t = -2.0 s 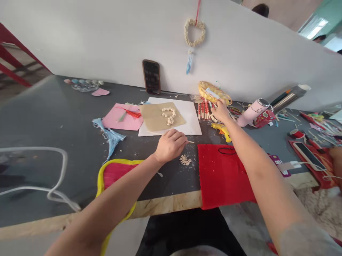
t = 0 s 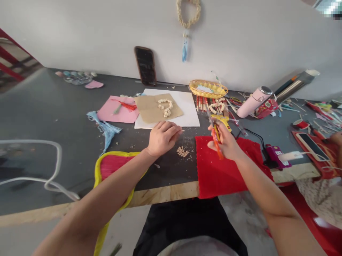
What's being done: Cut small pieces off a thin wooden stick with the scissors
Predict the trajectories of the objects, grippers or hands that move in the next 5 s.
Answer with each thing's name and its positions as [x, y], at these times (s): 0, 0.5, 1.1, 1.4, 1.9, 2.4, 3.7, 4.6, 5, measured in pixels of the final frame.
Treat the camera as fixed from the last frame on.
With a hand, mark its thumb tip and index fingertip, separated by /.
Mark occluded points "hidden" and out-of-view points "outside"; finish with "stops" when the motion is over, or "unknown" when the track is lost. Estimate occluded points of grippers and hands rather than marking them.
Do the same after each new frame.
scissors with red and yellow handles: [215, 133] [194, 136] [192, 138] [191, 139] [198, 134] [188, 140] [191, 141] stops
thin wooden stick: [182, 131] [176, 125] [167, 131] [169, 132] [172, 132] [172, 132] [171, 141] stops
left hand: [180, 131]/[180, 130] [173, 125]/[174, 126] [178, 133]/[180, 134] [180, 135]/[181, 136] [183, 136]/[182, 138] [181, 136]/[183, 138] [178, 139]/[183, 139] stops
right hand: [206, 142]/[209, 121] [189, 147]/[191, 129] [188, 148]/[190, 131] [188, 150]/[189, 132] [191, 146]/[195, 126] [188, 150]/[188, 132] [188, 153]/[189, 131] stops

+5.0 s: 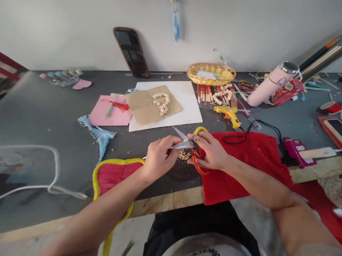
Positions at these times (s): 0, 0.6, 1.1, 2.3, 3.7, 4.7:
scissors with red and yellow handles: [193, 145] [200, 136] stops
thin wooden stick: [168, 150] [175, 136] [176, 134] [176, 135] [176, 135] [177, 138]
left hand: [177, 145]/[182, 146] [179, 138]/[180, 134] [175, 135]/[177, 137] [176, 135]/[178, 138] [177, 136]/[178, 139] [181, 139]/[177, 144]
right hand: [188, 161]/[187, 134] [193, 152]/[194, 128] [194, 150]/[198, 125] [193, 149]/[197, 127] [193, 148]/[197, 129] [194, 150]/[196, 130]

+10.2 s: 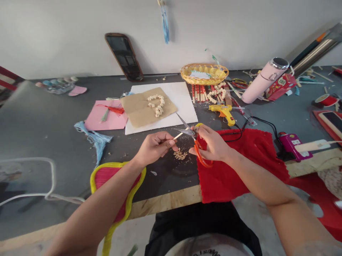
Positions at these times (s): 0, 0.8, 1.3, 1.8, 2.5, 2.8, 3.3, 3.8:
scissors with red and yellow handles: [194, 135] [196, 135] [194, 135] [194, 135] [203, 127] stops
thin wooden stick: [173, 140] [174, 138] [173, 139] [170, 135] [158, 143] [157, 145] [157, 145] [162, 148]
left hand: [177, 141]/[174, 145] [177, 139]/[175, 144] [177, 139]/[174, 143] [174, 135]/[171, 140] [171, 140]/[174, 140] [171, 140]/[174, 142] [172, 138]/[177, 139] [182, 146]/[185, 146]
right hand: [189, 152]/[191, 136] [189, 151]/[190, 134] [188, 152]/[190, 134] [189, 151]/[190, 131] [205, 135]/[204, 123] [205, 134]/[205, 125] [185, 155]/[186, 156] [191, 142]/[191, 145]

